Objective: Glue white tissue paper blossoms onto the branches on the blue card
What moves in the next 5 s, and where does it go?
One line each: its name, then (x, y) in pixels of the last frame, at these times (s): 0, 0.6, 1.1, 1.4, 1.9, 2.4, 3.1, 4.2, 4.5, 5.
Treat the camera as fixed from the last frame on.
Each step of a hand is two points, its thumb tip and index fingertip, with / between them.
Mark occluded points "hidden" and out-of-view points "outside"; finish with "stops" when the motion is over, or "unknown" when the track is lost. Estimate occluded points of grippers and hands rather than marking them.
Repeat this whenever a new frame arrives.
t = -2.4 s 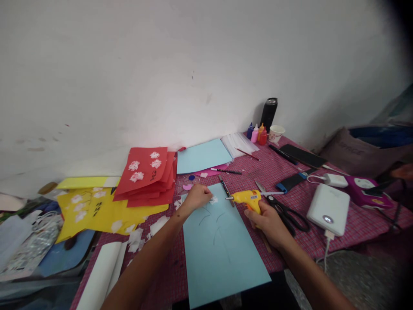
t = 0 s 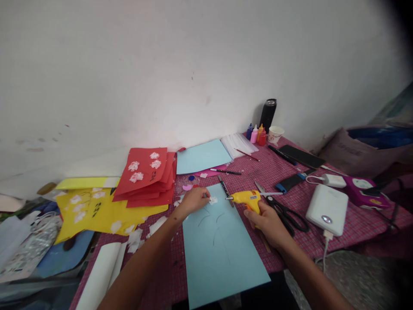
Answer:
yellow hot glue gun: (248, 198) (248, 198) (248, 197) (249, 200) (239, 205) (223, 186) (207, 186) stops
left hand: (209, 200)/(210, 199) (209, 198)/(210, 197) (181, 206)/(186, 204) (183, 204)/(189, 201) (184, 210)/(191, 206) (195, 220)/(202, 218) (195, 220)/(199, 220) stops
right hand: (244, 211)/(249, 213) (244, 211)/(248, 212) (244, 209)/(246, 209) (243, 213)/(251, 213) (232, 216)/(236, 218) (228, 196)/(229, 196) (216, 187)/(218, 184) stops

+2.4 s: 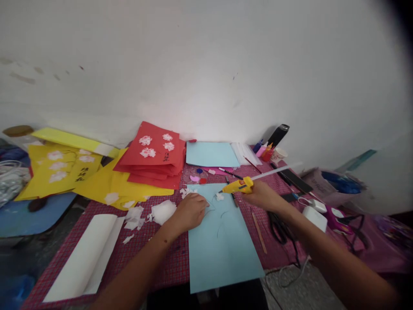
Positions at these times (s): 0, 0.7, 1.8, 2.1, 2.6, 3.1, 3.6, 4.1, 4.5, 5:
yellow hot glue gun: (240, 185) (220, 181) (220, 182) (220, 182) (220, 182) (219, 185) (220, 185) (241, 183) (248, 204) (248, 206)
left hand: (204, 209)/(210, 209) (204, 210)/(206, 211) (204, 210)/(206, 211) (204, 209)/(207, 211) (204, 209)/(206, 211) (204, 209)/(207, 211) (205, 209)/(207, 211) (192, 191)/(199, 189) (190, 190)/(193, 188) (195, 199)/(198, 198)
right hand: (244, 195)/(242, 195) (230, 184)/(231, 182) (230, 185)/(229, 183) (231, 184)/(230, 183) (231, 184)/(229, 183) (231, 187)/(228, 185) (232, 187)/(230, 185) (246, 192)/(244, 193) (247, 216)/(244, 217) (246, 217)/(245, 221)

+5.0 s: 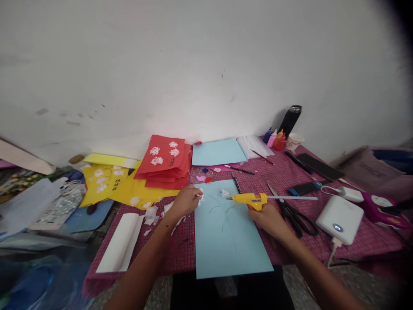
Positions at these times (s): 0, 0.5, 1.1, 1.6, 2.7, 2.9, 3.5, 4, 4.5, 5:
white tissue paper petal: (201, 195) (204, 196) (209, 190) (213, 187) (221, 191) stops
left hand: (199, 197)/(203, 196) (200, 200)/(206, 202) (208, 192)/(210, 193) (213, 190)/(214, 191) (216, 191)/(221, 192) (217, 191)/(220, 194) (218, 191)/(219, 194) (218, 192)/(220, 194) (220, 192)/(221, 193) (195, 188)/(199, 189)

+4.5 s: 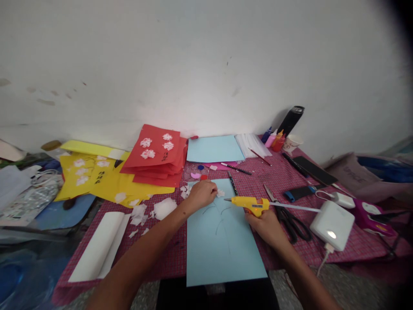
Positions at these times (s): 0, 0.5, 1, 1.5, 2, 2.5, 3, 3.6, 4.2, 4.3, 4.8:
white tissue paper petal: hidden hidden (193, 195) (198, 195) (210, 201) (211, 202) (209, 196) (210, 196) (211, 197) (212, 196) (212, 193)
left hand: (215, 191)/(216, 193) (189, 187)/(193, 188) (190, 198)/(193, 200) (195, 195)/(196, 196) (201, 197)/(205, 197) (208, 201)/(213, 203) (208, 196)/(209, 198) (205, 199)/(210, 195) (210, 198)/(209, 197) (209, 198)/(209, 198) (209, 194)/(209, 196)

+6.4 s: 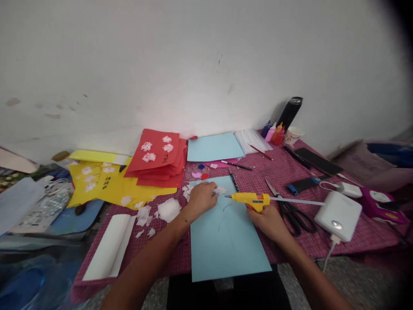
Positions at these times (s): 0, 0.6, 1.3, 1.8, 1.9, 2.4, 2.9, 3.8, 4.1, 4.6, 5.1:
yellow hot glue gun: (254, 199) (254, 199) (254, 200) (254, 199) (254, 199) (246, 186) (220, 181) stops
left hand: (215, 194)/(216, 189) (214, 192)/(214, 193) (214, 191)/(214, 192) (210, 192)/(212, 188) (212, 192)/(213, 190) (208, 194)/(210, 196) stops
right hand: (249, 211)/(247, 213) (250, 211)/(248, 214) (250, 211)/(248, 214) (249, 210)/(248, 213) (249, 210)/(248, 213) (245, 196)/(248, 199) (232, 184)/(228, 178) stops

